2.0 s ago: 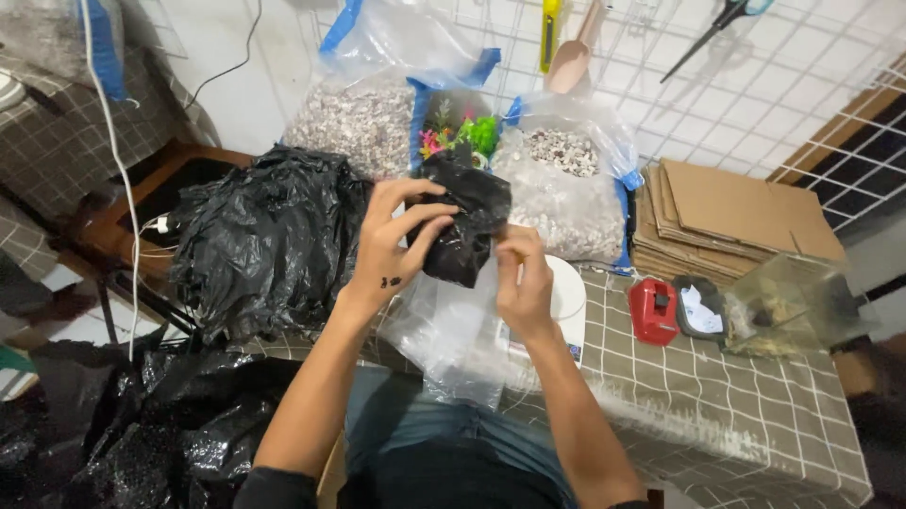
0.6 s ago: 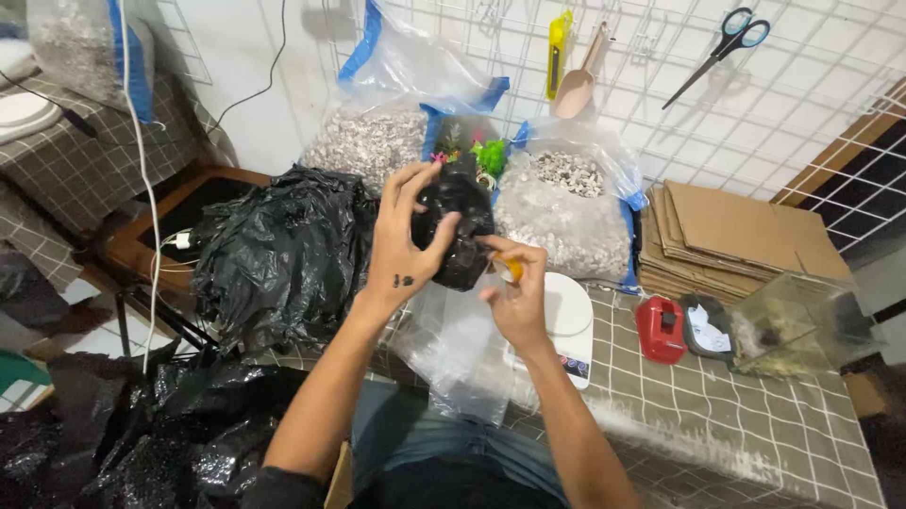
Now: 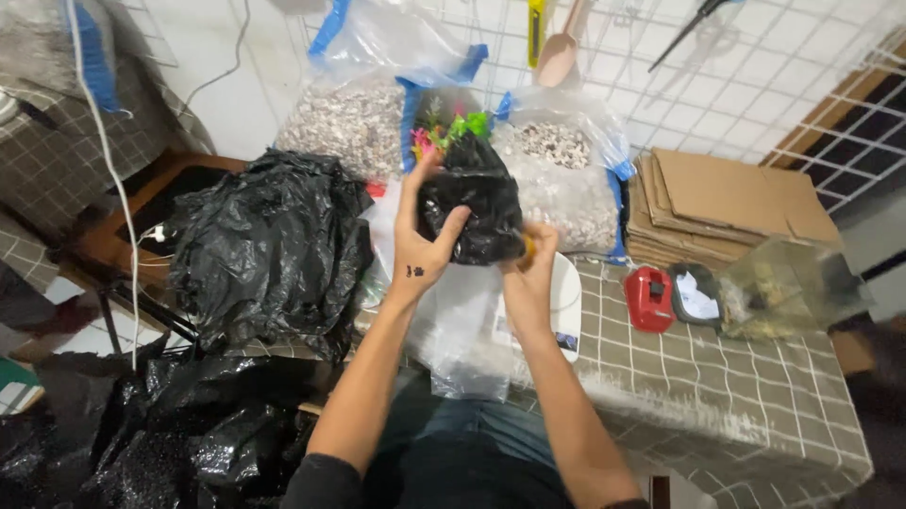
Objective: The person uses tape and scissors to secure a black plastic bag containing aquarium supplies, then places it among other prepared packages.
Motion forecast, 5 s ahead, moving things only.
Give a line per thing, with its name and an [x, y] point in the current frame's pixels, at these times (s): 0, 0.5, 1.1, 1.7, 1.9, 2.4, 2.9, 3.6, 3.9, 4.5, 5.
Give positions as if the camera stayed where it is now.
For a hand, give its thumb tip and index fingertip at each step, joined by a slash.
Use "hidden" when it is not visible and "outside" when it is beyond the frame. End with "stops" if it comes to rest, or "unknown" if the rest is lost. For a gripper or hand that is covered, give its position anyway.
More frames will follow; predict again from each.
black plastic-wrapped package: [471, 205] [491, 207] [488, 193] [528, 207] [537, 220] [469, 220] [456, 219] [458, 240] [443, 226] stops
small yellow tape roll: [527, 246] [528, 238] [529, 230] [523, 213] [522, 207] [516, 191] [517, 190] [512, 198] [524, 233] [503, 231] [502, 229]
left hand: [467, 203]/[429, 146] [488, 265]/[453, 229] [496, 276]/[433, 215] [505, 200]/[522, 200] [514, 238]/[537, 198] [455, 243]/[508, 212] [444, 242]/[442, 222] [452, 293]/[463, 243] [437, 251]/[431, 245] [434, 247]/[423, 230] [441, 225]/[479, 178]
right hand: [493, 246]/[525, 230] [527, 196]/[556, 193] [555, 197]/[547, 202] [524, 213]/[530, 197] [509, 208]/[517, 187] [474, 209]/[506, 180] [466, 221]/[511, 178] [472, 190]/[503, 185] [484, 258]/[520, 223] [460, 238]/[505, 216] [462, 233]/[505, 213]

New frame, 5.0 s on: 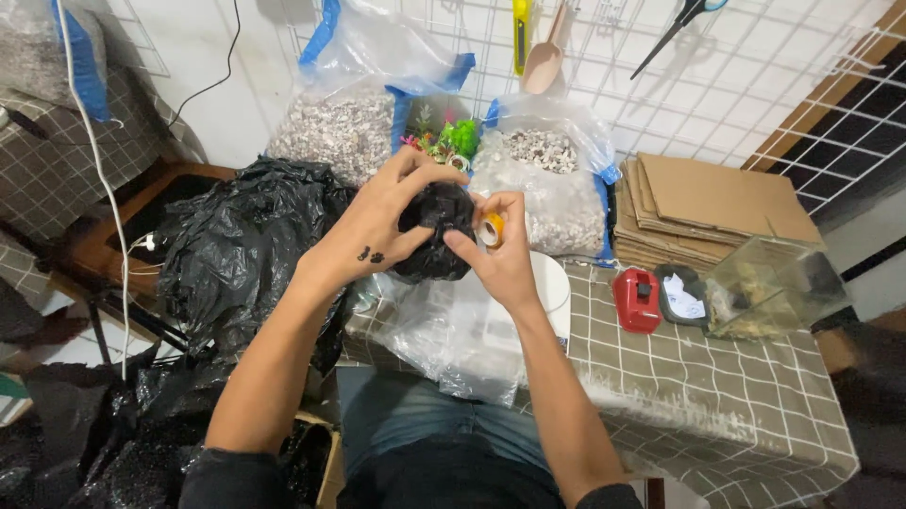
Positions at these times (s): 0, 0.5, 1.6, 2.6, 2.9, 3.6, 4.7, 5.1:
black plastic-wrapped package: [436, 230] [422, 225] [426, 217] [420, 200] [411, 196] stops
small yellow tape roll: [490, 229] [486, 224] [479, 196] [478, 238] [477, 251] [470, 247] [456, 233] [458, 228]
left hand: [430, 225]/[465, 179] [415, 226]/[442, 167] [439, 214]/[446, 210] [429, 235]/[442, 230] [423, 234]/[434, 225] [429, 221]/[422, 220] [433, 230]/[427, 216] [434, 226]/[433, 211]
right hand: [451, 234]/[492, 214] [441, 237]/[485, 209] [438, 206]/[467, 180] [495, 220]/[488, 218] [456, 230]/[448, 227] [455, 225]/[448, 222] [431, 218]/[436, 224] [440, 215]/[442, 218]

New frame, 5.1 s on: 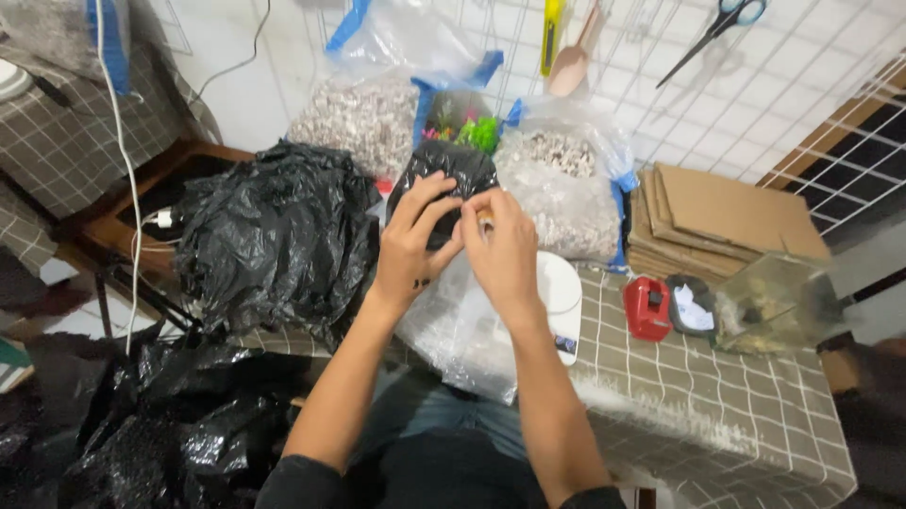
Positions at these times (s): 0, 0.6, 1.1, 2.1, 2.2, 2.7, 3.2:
black plastic-wrapped package: [443, 184] [443, 186] [442, 184] [453, 180] [451, 183] [452, 189] [450, 203]
small yellow tape roll: [484, 221] [486, 235] hidden hidden hidden [484, 250] [490, 264]
left hand: [461, 217]/[462, 202] [455, 213]/[456, 200] [442, 207]/[445, 194] [466, 210]/[459, 188] [465, 213]/[457, 193] [465, 219]/[462, 195] [495, 293]/[473, 247]
right hand: [467, 207]/[469, 210] [469, 225]/[477, 210] [467, 235]/[464, 223] [473, 242]/[470, 221] [472, 243]/[468, 222] [477, 254]/[477, 228] [488, 273]/[497, 255]

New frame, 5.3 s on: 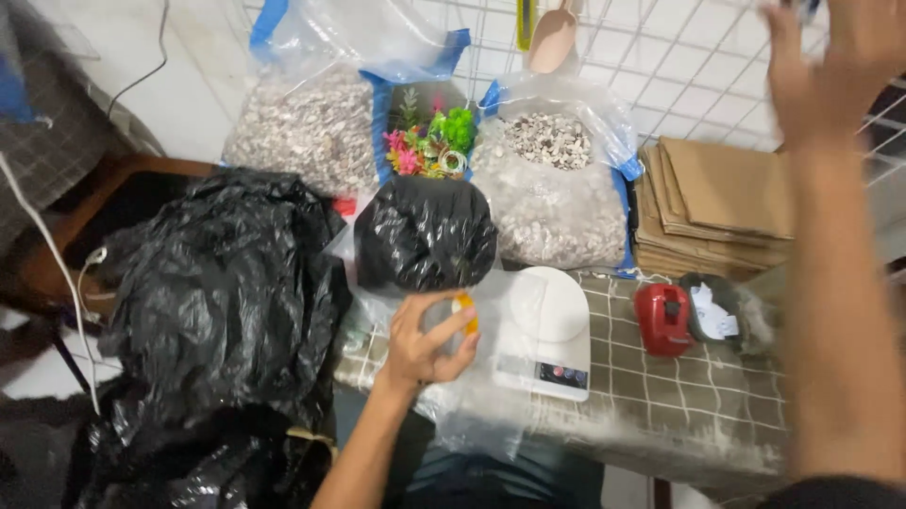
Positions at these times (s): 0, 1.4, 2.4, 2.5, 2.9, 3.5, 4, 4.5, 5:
small yellow tape roll: [462, 315] [469, 329] [467, 342] [439, 334] [408, 258] [480, 235] [493, 222] [510, 237] [508, 280]
scissors with black and blue handles: hidden [559, 409] [549, 369] [575, 371] [680, 169] outside outside outside outside
left hand: [476, 336]/[478, 313] [481, 352]/[478, 328] [476, 365]/[473, 336] [451, 360]/[446, 329] [477, 273]/[435, 269] [521, 256]/[487, 235] [524, 235]/[516, 215] [539, 256]/[534, 223] [537, 315]/[499, 245]
right hand: [762, 13]/outside [544, 385]/[524, 355] [540, 361]/[512, 333] [562, 358]/[527, 319] [654, 186]/[676, 167] outside outside outside outside

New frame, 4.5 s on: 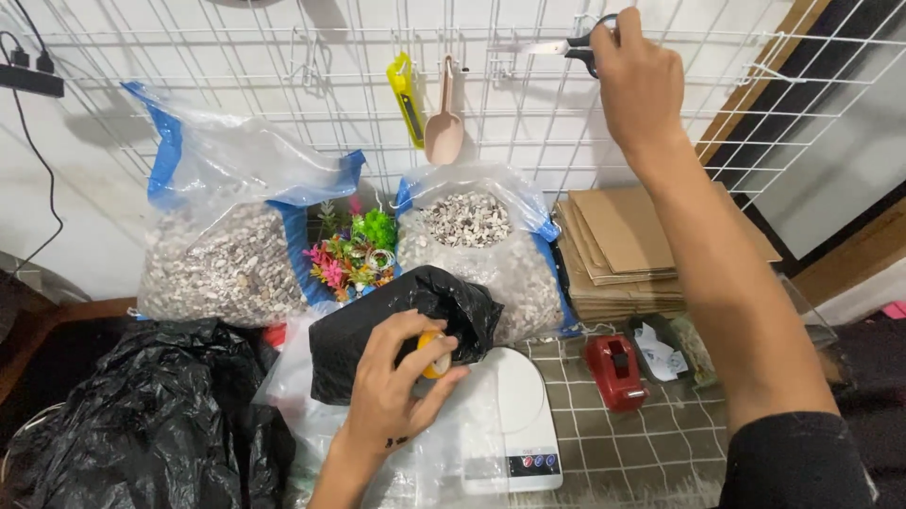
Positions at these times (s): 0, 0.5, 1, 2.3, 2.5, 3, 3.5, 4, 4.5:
black plastic-wrapped package: [403, 332] [403, 332] [403, 332] [403, 332] [413, 330] [408, 341] [414, 332] [486, 250] [435, 296]
small yellow tape roll: [433, 355] [440, 392] [492, 380] hidden hidden hidden [570, 387] stops
scissors with black and blue handles: [578, 48] [555, 53] stops
left hand: [464, 371]/[450, 342] [476, 433]/[418, 377] [519, 432]/[493, 382] [457, 391]/[395, 326] [435, 390]/[376, 312] [392, 424]/[326, 393] [454, 432]/[452, 420] [382, 359]/[353, 348] [358, 351]/[319, 325]
right hand: [624, 53]/[612, 54] [623, 75]/[600, 78] [496, 414]/[495, 356] [554, 377]/[565, 371] [534, 366]/[548, 351] [449, 386]/[491, 301] [453, 365]/[498, 293] [525, 298]/[578, 272] [496, 336]/[541, 277]

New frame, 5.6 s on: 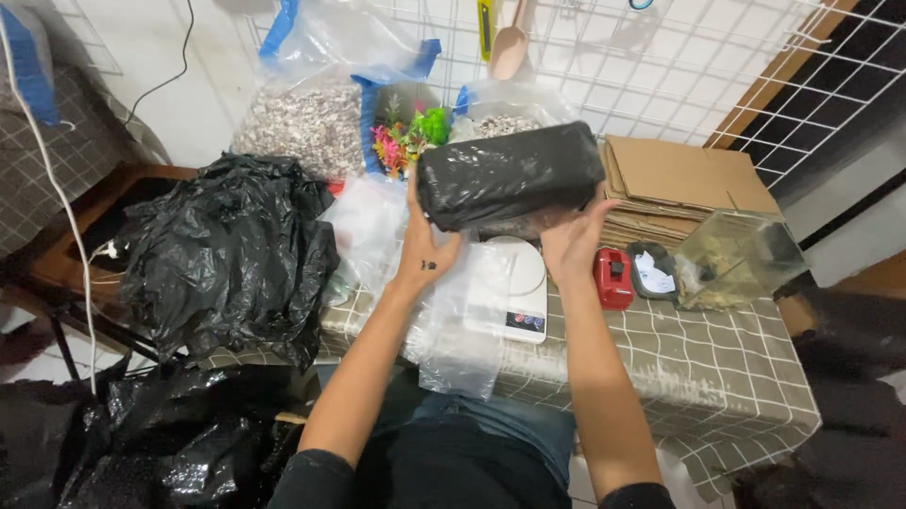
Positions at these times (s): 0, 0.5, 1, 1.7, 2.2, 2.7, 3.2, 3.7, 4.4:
black plastic-wrapped package: [508, 177] [516, 188] [556, 173] [692, 197] outside outside outside outside hidden
left hand: [455, 226]/[410, 160] [463, 242]/[420, 170] [506, 214]/[456, 130] [599, 231]/[581, 204] [843, 394]/[810, 341] outside [863, 392]/[889, 372] [844, 314]/[879, 313] [451, 234]/[444, 218]
right hand: [622, 202]/[590, 165] [618, 190]/[570, 174] [641, 192]/[607, 173] [673, 245]/[729, 237] [896, 431]/outside outside outside outside [476, 234]/[481, 221]

